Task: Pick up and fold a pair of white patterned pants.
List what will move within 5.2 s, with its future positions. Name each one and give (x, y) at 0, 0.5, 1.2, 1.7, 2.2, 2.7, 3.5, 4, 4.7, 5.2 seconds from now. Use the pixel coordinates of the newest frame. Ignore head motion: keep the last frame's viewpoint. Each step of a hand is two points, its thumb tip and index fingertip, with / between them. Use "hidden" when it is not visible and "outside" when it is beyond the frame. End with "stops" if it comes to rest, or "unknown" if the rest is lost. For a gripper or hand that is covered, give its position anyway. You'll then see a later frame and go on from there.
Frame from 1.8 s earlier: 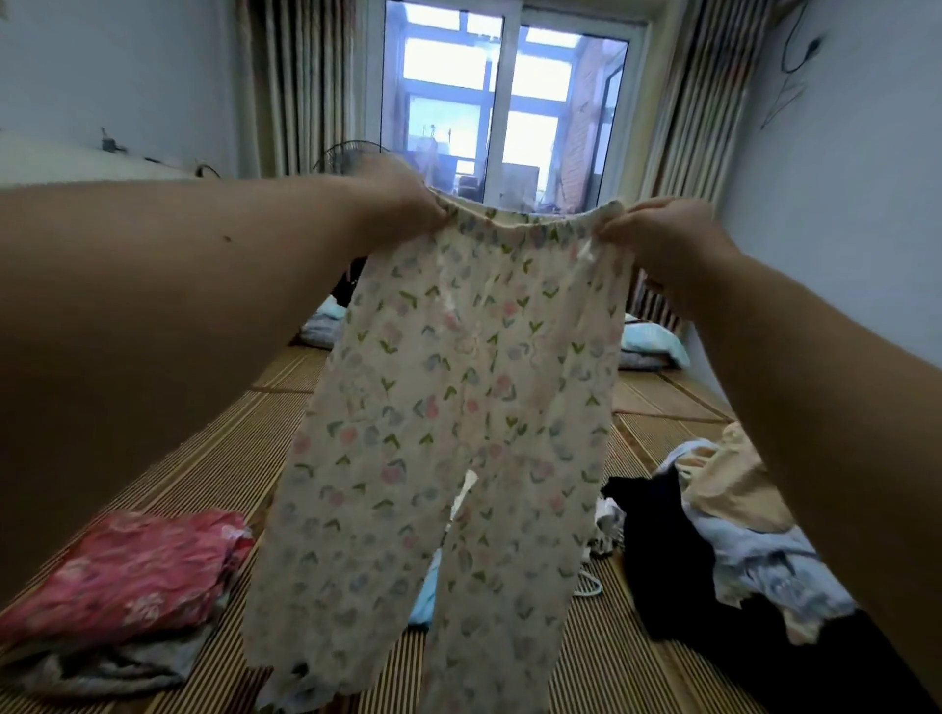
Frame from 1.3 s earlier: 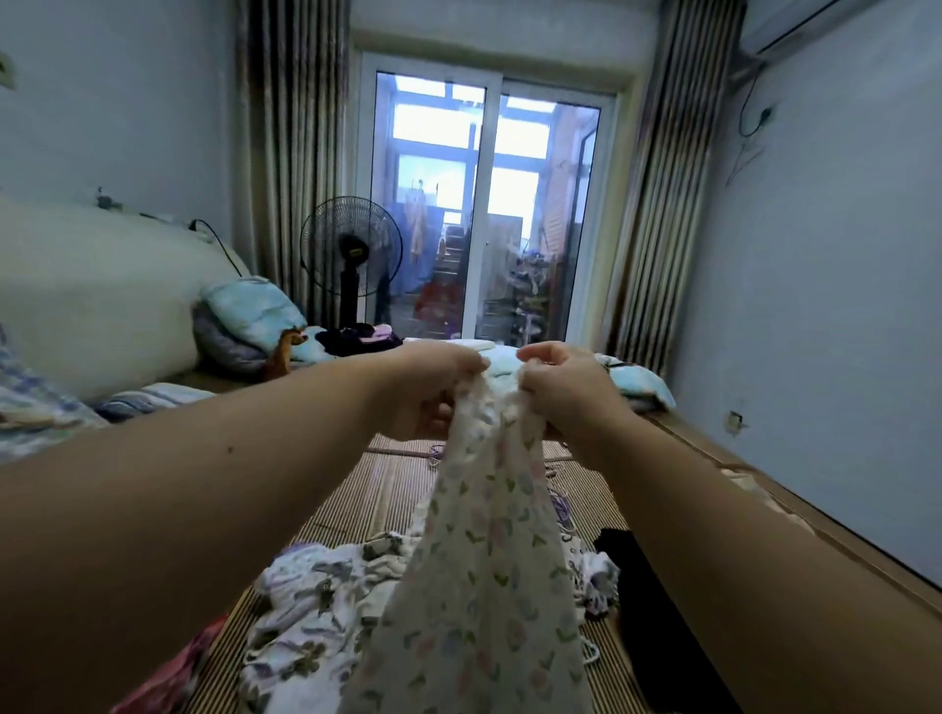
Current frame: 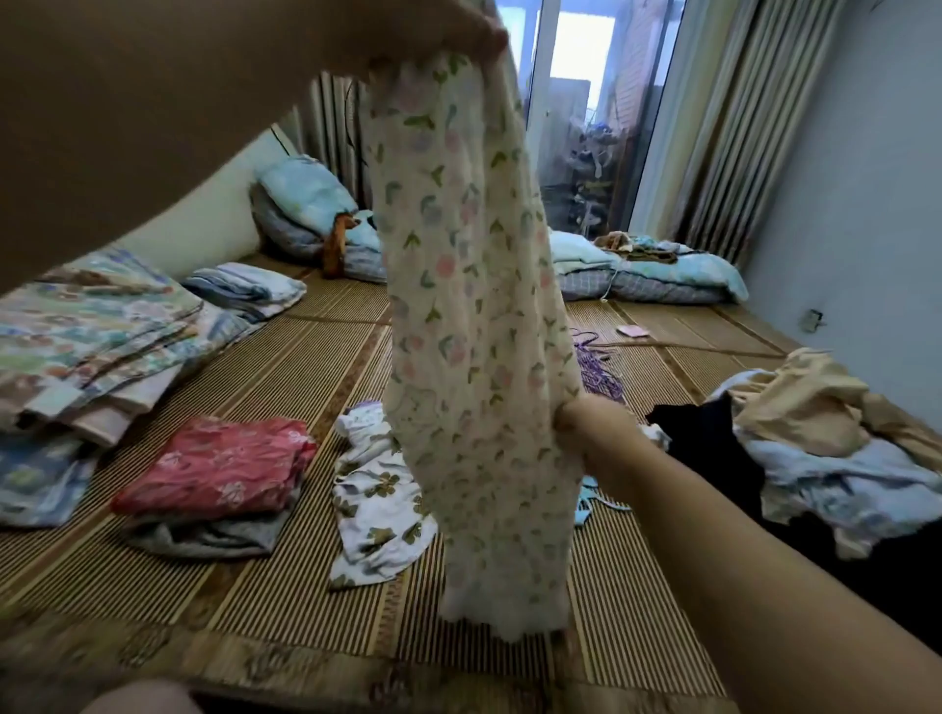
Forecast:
white floral patterned pants: (483, 353) (510, 525) (446, 580) (454, 583) (489, 576) (455, 583) (475, 580) (444, 571) (410, 491) (233, 423)
right hand: (554, 429)/(545, 432) (596, 479)/(593, 477) (642, 566)/(675, 556) (642, 602)/(669, 595) (647, 498)/(654, 481) (565, 526)/(575, 529) (540, 516)/(537, 529) (398, 592)/(384, 591) (448, 502)/(450, 491) (267, 374)/(261, 380)

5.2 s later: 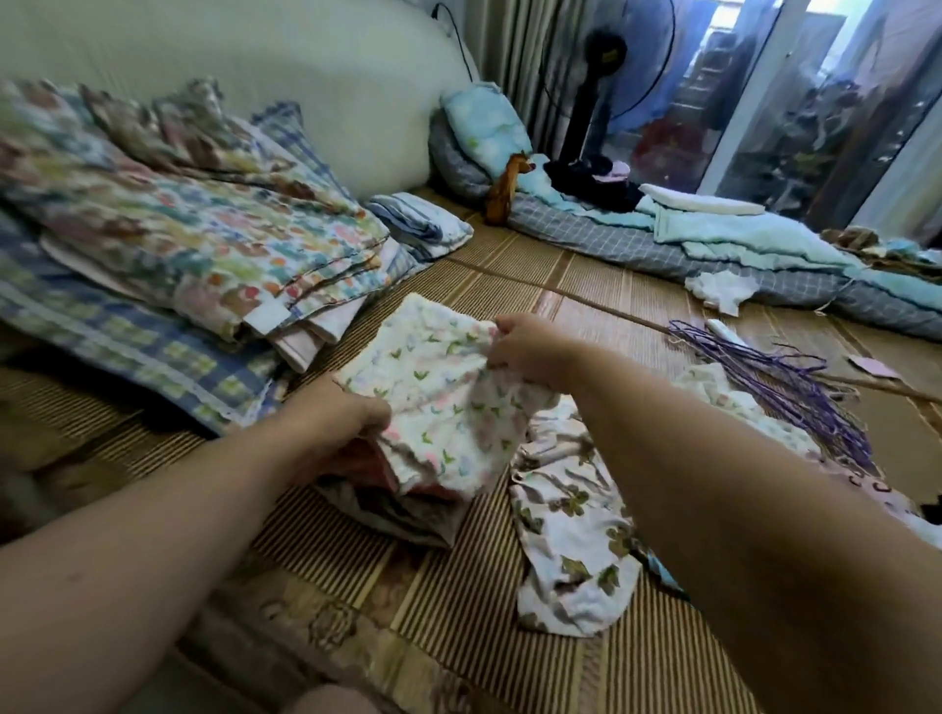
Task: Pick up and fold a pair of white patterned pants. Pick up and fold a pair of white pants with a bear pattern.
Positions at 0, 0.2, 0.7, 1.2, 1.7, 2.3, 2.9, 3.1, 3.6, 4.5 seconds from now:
white floral patterned pants: (439, 395) (414, 426) (414, 432) (402, 430) stops
white bear-print pants: (567, 508) (567, 508) (567, 508) (567, 508) (567, 508) (612, 475) (658, 437) (729, 376) (905, 319) outside
left hand: (391, 421)/(379, 406) (347, 428)/(345, 426) (374, 429)/(339, 392) (636, 486)/(607, 440) (600, 516)/(592, 529) (653, 505)/(615, 445) (735, 363)/(737, 369) (808, 293)/(802, 283) outside/(901, 176) outside
right hand: (484, 345)/(478, 352) (448, 363)/(432, 341) (444, 372)/(447, 351) (674, 503)/(675, 453) (677, 572)/(681, 534) (660, 439)/(679, 414) (699, 387)/(699, 367) (811, 280)/(823, 290) outside outside

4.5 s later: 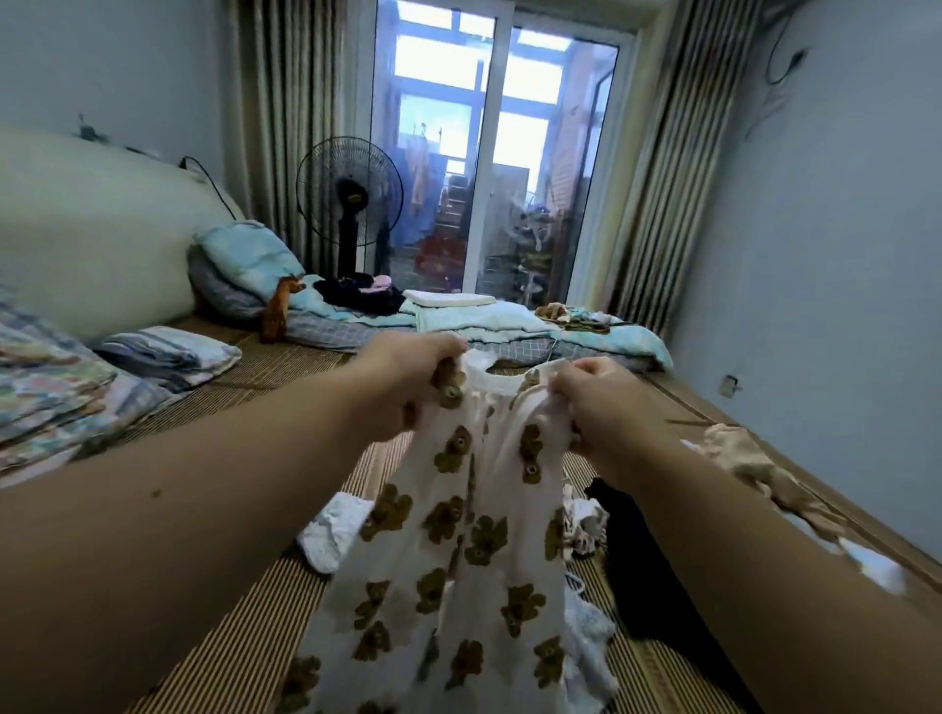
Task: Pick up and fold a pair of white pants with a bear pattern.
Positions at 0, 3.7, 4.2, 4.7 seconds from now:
white bear-print pants: (464, 545) (322, 378) (375, 467) (445, 663)
right hand: (548, 371)/(545, 375) (322, 627)/(320, 604) (526, 577)/(528, 563) (598, 599)/(609, 589)

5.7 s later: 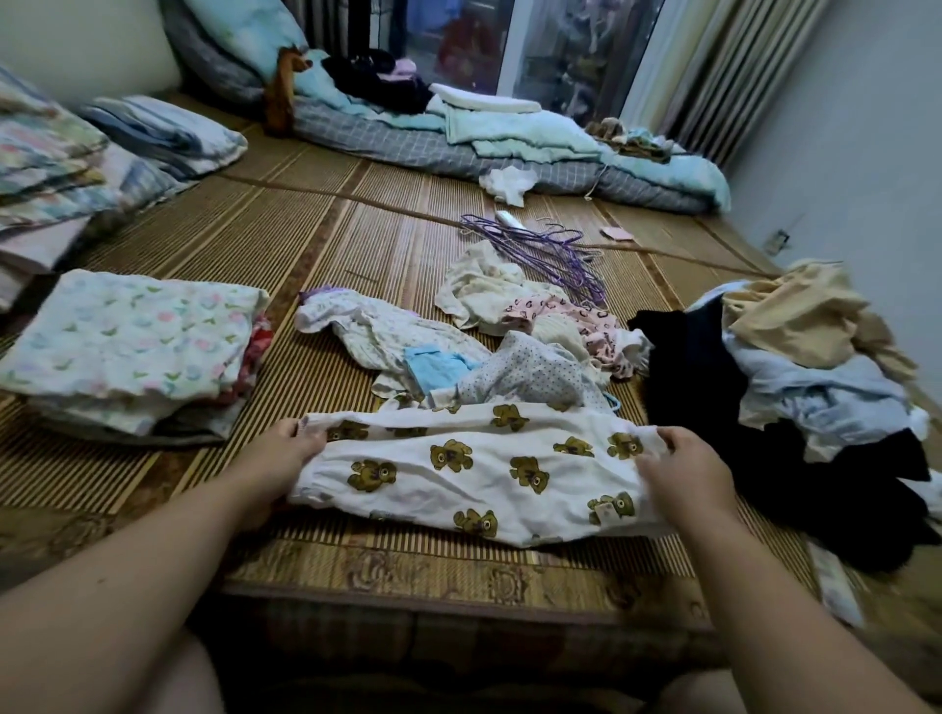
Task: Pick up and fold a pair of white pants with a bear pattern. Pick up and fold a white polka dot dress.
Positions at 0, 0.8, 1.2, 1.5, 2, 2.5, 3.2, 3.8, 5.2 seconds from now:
white bear-print pants: (478, 471) (410, 472) (426, 470) (426, 471) (423, 472) (445, 473) (370, 498) (357, 377) (133, 327)
white polka dot dress: (530, 375) (530, 375) (530, 394) (452, 384) (452, 384) (452, 384) (452, 384) (452, 384) (508, 383)
left hand: (323, 430)/(326, 429) (323, 428)/(330, 426) (323, 430)/(331, 428) (324, 431)/(330, 428) (326, 434)/(330, 432) (341, 439)/(351, 442) (359, 453)/(368, 449) (267, 347)/(350, 339) (460, 422)/(453, 368)
right hand: (642, 451)/(655, 426) (483, 440)/(503, 394) (622, 365)/(610, 356) (591, 375)/(591, 337) (530, 456)/(535, 463) (532, 395)/(542, 400) (377, 445)/(392, 366) (390, 339)/(386, 360) (508, 375)/(527, 338)

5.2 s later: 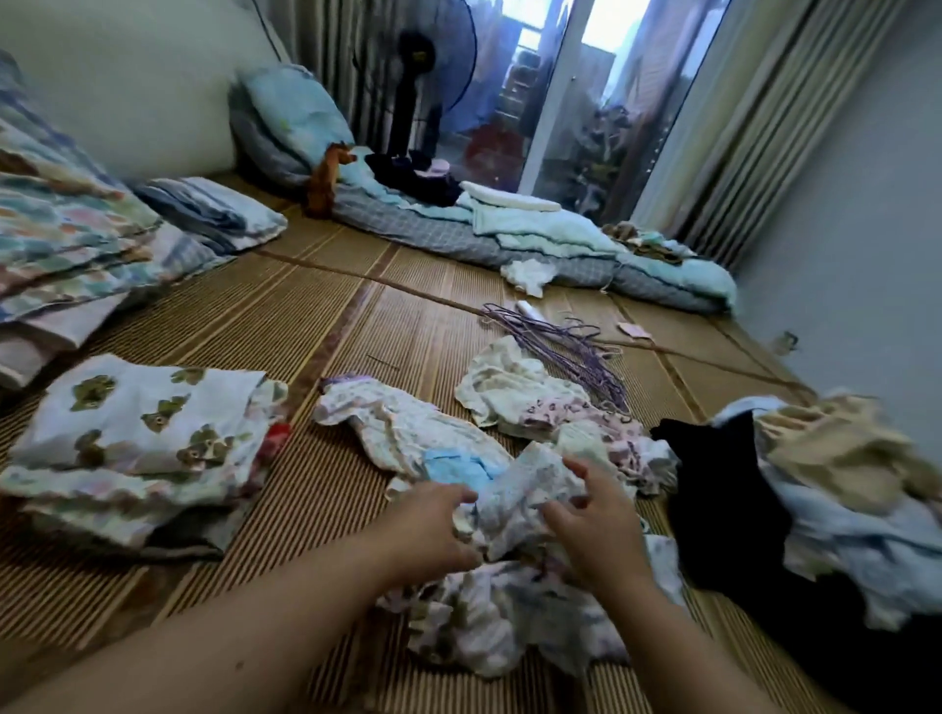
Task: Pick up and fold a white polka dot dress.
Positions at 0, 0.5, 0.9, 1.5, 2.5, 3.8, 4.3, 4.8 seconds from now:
white polka dot dress: (545, 523) (567, 544) (630, 439) (664, 560) (810, 608) outside (515, 644) (509, 646)
left hand: (484, 554)/(477, 485) (506, 586)/(487, 482) (622, 442)/(569, 348) (690, 282)/(661, 293) (705, 451)/(693, 452) (570, 403)/(471, 399) (436, 428)/(427, 436) (373, 510)/(363, 513)
right hand: (537, 500)/(559, 458) (596, 512)/(598, 535) (689, 325)/(664, 328) (681, 324)/(632, 280) (868, 254)/(856, 275) (927, 479)/(892, 456) (592, 470)/(590, 476) (618, 558)/(637, 566)

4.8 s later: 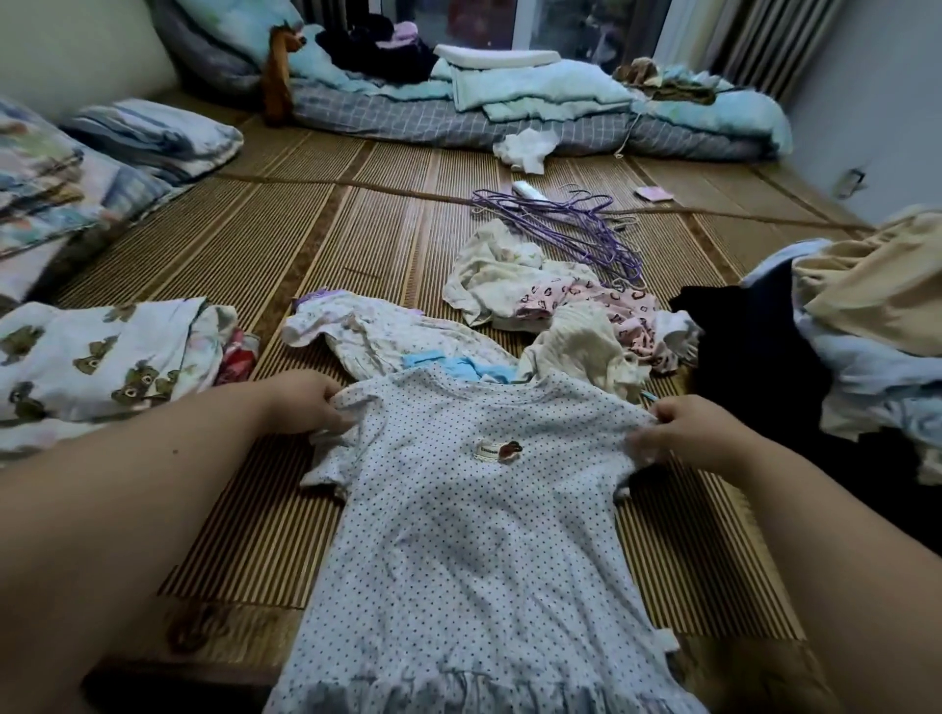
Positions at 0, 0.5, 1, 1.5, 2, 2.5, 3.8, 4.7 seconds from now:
white polka dot dress: (486, 545) (490, 574) (479, 550) (497, 440) (487, 522) (481, 525) (594, 519) (528, 543)
left hand: (351, 426)/(342, 430) (453, 369)/(456, 371) (428, 396)/(420, 393) (424, 283)/(431, 271) (367, 541)/(379, 546) (428, 491)/(399, 450) (499, 524)/(507, 504) (440, 519)/(508, 454)
right hand: (620, 443)/(642, 448) (561, 407)/(552, 394) (561, 420)/(565, 415) (599, 337)/(614, 329) (636, 542)/(623, 542) (540, 582)/(564, 470) (662, 499)/(625, 467) (600, 490)/(573, 454)

